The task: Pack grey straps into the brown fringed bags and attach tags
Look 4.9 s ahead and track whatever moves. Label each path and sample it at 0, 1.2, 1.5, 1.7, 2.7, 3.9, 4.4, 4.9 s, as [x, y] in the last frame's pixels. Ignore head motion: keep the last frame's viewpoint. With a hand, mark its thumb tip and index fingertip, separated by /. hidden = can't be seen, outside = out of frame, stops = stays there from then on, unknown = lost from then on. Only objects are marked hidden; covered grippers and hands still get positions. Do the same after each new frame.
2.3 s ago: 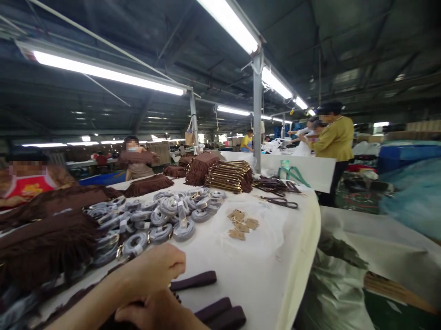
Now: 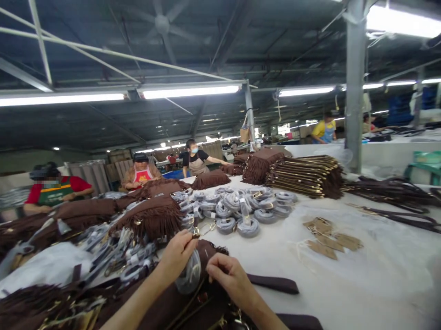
brown fringed bag: [176, 291] [163, 292] [165, 291] [163, 288] [160, 286] [162, 290] stops
coiled grey strap: [189, 273] [182, 264] [180, 263] [182, 262] [187, 258] stops
left hand: [196, 239]/[190, 251] [212, 246]/[213, 260] [210, 243]/[211, 255] [216, 259]/[214, 269] [219, 259]/[218, 270] [216, 260]/[216, 270] [215, 262]/[216, 271] [215, 263]/[214, 273]
right hand: [207, 268]/[211, 281] [211, 261]/[211, 270] [222, 246]/[221, 255] [226, 242]/[224, 250] [221, 248]/[219, 257] [216, 255]/[216, 259] [217, 257]/[215, 260] [216, 258]/[219, 262]

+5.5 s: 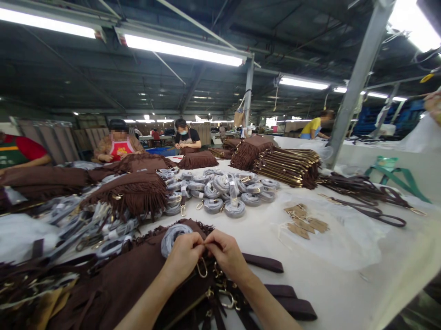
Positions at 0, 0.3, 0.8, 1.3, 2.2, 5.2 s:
brown fringed bag: [141, 275] [151, 278] [131, 296] [125, 298] [130, 294] [147, 263]
coiled grey strap: [175, 239] [178, 242] [204, 239] [221, 248] hidden hidden
left hand: [201, 248]/[203, 257] [181, 227]/[182, 222] [195, 236]/[199, 219] [153, 237]/[153, 246] [160, 241]/[156, 252] unknown
right hand: [208, 245]/[206, 251] [215, 235]/[210, 237] [199, 248]/[197, 228] [229, 259]/[224, 241] [164, 269]/[154, 262] [306, 209]/[303, 215]

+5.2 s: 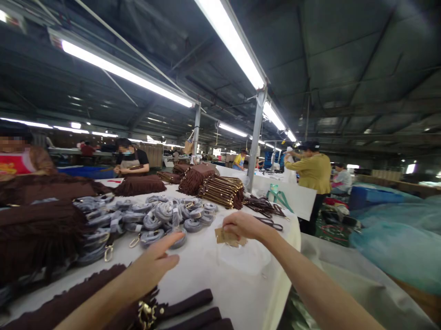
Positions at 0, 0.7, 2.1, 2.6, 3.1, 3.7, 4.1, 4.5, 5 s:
brown paper tag: [225, 236] [186, 329] outside outside outside outside [166, 324] [163, 321] [163, 314]
right hand: [228, 229]/[227, 235] [190, 266]/[183, 249] [155, 302]/[150, 311] [154, 304]/[147, 312] [148, 310]/[145, 321] [151, 295]/[141, 297] [138, 293]/[133, 300] [140, 281]/[141, 290] [142, 284]/[144, 287]

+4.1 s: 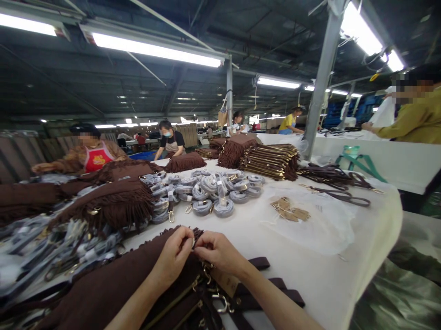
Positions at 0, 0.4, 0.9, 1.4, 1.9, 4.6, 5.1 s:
brown paper tag: [227, 281] [223, 278] [223, 273] [202, 252] [204, 250] hidden hidden
brown fringed bag: hidden hidden hidden hidden hidden [160, 257] [134, 281]
left hand: [193, 237]/[192, 245] [201, 249]/[197, 255] [194, 244]/[191, 250] [190, 242]/[193, 234] [200, 247]/[203, 242] [214, 298]/[223, 288] [205, 262]/[218, 265]
right hand: [198, 252]/[195, 257] [197, 243]/[199, 249] [199, 245]/[202, 248] [223, 253]/[204, 241] [201, 241]/[211, 244] [220, 245]/[218, 249] [228, 231]/[230, 236]

